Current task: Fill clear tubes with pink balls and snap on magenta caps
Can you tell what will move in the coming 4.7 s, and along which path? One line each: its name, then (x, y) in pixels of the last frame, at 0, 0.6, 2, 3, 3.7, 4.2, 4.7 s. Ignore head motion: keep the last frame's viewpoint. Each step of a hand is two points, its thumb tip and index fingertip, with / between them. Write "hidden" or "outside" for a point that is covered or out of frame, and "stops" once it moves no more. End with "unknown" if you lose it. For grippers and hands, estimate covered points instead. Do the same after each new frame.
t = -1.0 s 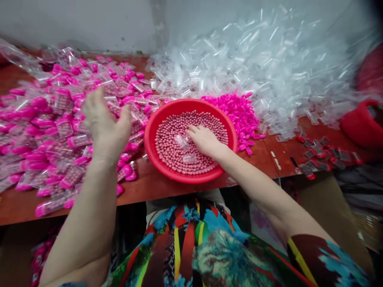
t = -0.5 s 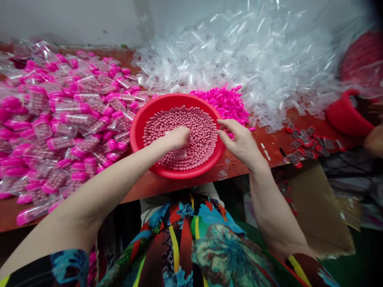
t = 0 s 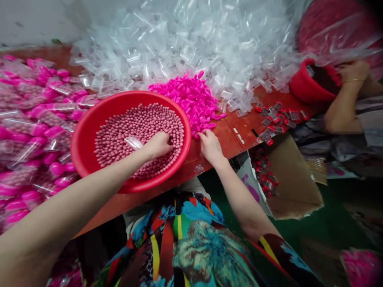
clear plastic tube: (169, 144) (147, 151) (120, 153) (126, 165) (127, 156) (125, 157) (124, 154)
magenta cap: (200, 133) (209, 121) (139, 148) (137, 149) (131, 142) stops
left hand: (170, 147)/(169, 146) (154, 151)/(157, 145) (137, 153)/(136, 145) (130, 154)/(134, 157) (133, 150)/(140, 148) stops
right hand: (202, 139)/(197, 134) (206, 127)/(202, 122) (141, 153)/(141, 147) (144, 150)/(136, 149) (138, 141)/(130, 141) (140, 143)/(137, 143) (138, 143)/(131, 142)

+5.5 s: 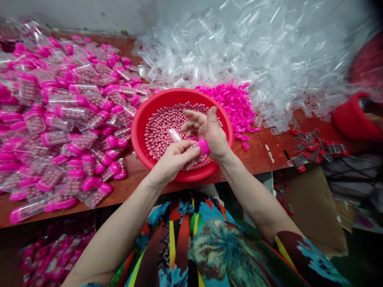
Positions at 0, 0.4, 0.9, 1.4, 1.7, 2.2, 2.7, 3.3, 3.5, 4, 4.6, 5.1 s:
clear plastic tube: (194, 150) (192, 150) (96, 96) hidden hidden hidden hidden hidden hidden hidden hidden hidden
clear plastic tube: (175, 135) (175, 135) (175, 135) (178, 141) (184, 140) (178, 137) (175, 131) (198, 127) (203, 126) (183, 137) (183, 147) (184, 148)
magenta cap: (203, 147) (169, 127) (110, 92) hidden hidden hidden hidden hidden hidden hidden hidden hidden
left hand: (203, 148)/(202, 154) (205, 150)/(202, 153) (126, 106)/(124, 101) (178, 137)/(180, 141) (184, 143)/(183, 145) (186, 143)/(182, 135) (190, 135)/(188, 128) (201, 138)/(202, 135) (206, 132)/(205, 130) (191, 139)/(190, 131) (172, 123)/(193, 136) (184, 136)/(190, 140)
right hand: (206, 109)/(181, 116) (189, 116)/(171, 124) (206, 117)/(202, 115) (200, 143)/(196, 140) (193, 141)/(188, 140) (184, 144)/(178, 132) (195, 138)/(188, 133) (201, 151)/(200, 153) (199, 152)/(200, 155) (203, 133)/(196, 133) (197, 145)/(185, 140) (204, 138)/(195, 137)

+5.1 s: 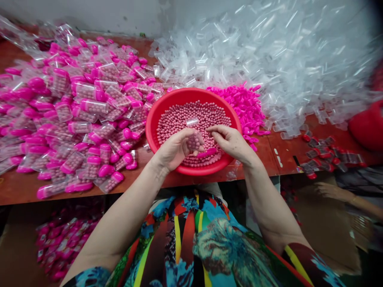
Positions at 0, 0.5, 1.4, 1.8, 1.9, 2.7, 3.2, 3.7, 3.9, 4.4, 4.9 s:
clear plastic tube: (194, 143) (194, 139) (198, 143) (187, 136) (187, 135) (196, 137) (196, 139) (197, 137) (197, 139) (194, 140) (194, 141)
magenta cap: (206, 153) (206, 153) (206, 153) (201, 155) (200, 154) (201, 124) (198, 127) (203, 124) (199, 127) (197, 129) (196, 130)
left hand: (195, 131)/(200, 135) (190, 127)/(201, 130) (197, 137)/(206, 138) (187, 126)/(193, 128) (187, 126)/(192, 127) (197, 139)/(202, 133) (195, 133)/(202, 133) (201, 135)/(205, 132) (201, 135)/(204, 132) (201, 133)/(202, 133) (205, 140)/(204, 140)
right hand: (213, 135)/(204, 133) (207, 152)/(205, 153) (206, 134)/(197, 132) (205, 153)/(203, 151) (205, 154)/(205, 155) (208, 129)/(205, 116) (206, 130)/(202, 126) (208, 128)/(207, 124) (205, 130)/(203, 128) (205, 133)/(200, 132) (208, 131)/(201, 137)

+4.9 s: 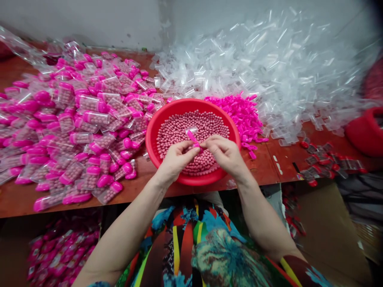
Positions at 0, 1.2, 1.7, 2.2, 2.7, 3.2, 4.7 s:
clear plastic tube: (192, 132) (192, 132) (192, 132) (188, 131) (193, 132) (198, 135) (197, 148)
magenta cap: hidden hidden hidden hidden hidden (258, 144) (201, 138)
left hand: (204, 150)/(203, 150) (203, 149)/(196, 137) (199, 146)/(204, 150) (154, 112)/(146, 98) (198, 132)/(194, 132) (203, 138)/(202, 133) (200, 147)/(201, 141)
right hand: (206, 141)/(199, 147) (193, 154)/(194, 138) (187, 157)/(193, 140) (192, 130)/(188, 133) (195, 134)/(192, 138) (258, 148)/(253, 150) (208, 143)/(203, 139)

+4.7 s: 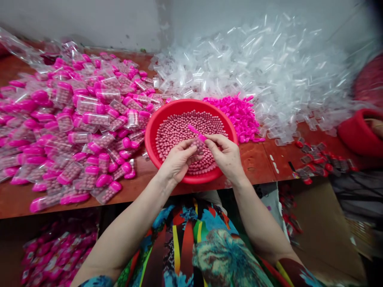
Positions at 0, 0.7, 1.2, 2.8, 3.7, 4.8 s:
clear plastic tube: hidden hidden hidden (189, 152) (169, 138) (180, 124)
clear plastic tube: (197, 147) (195, 151) (199, 155) hidden hidden hidden
left hand: (200, 146)/(200, 140) (203, 148)/(202, 144) (209, 151)/(205, 150) (162, 119)/(161, 114) (159, 131)/(161, 128) (162, 127)/(164, 125)
right hand: (207, 142)/(202, 138) (206, 150)/(197, 146) (204, 128)/(198, 131) (190, 155)/(187, 150) (177, 148)/(172, 146) (239, 106)/(235, 107)

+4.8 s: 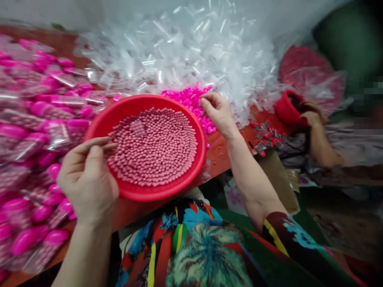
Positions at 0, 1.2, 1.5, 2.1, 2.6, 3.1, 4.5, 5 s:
clear plastic tube: (138, 129) (138, 129) (138, 129) (138, 129) (138, 129) (138, 129) (153, 121) (154, 123)
handful of clear plastic tubes: hidden (143, 99) (138, 83) (157, 148) (162, 164) (158, 146) (153, 172) (153, 172)
left hand: (104, 145)/(105, 141) (145, 110)/(141, 85) (145, 87)/(143, 83) (158, 146)/(157, 139) (171, 179)/(167, 170) (161, 149)/(155, 150) (148, 136)/(149, 133) unknown
right hand: (201, 100)/(197, 101) (150, 95)/(139, 81) (143, 83)/(136, 77) (158, 148)/(143, 131) (170, 153)/(163, 148) (159, 156)/(156, 142) (157, 124)/(157, 116) (160, 119)/(158, 114)

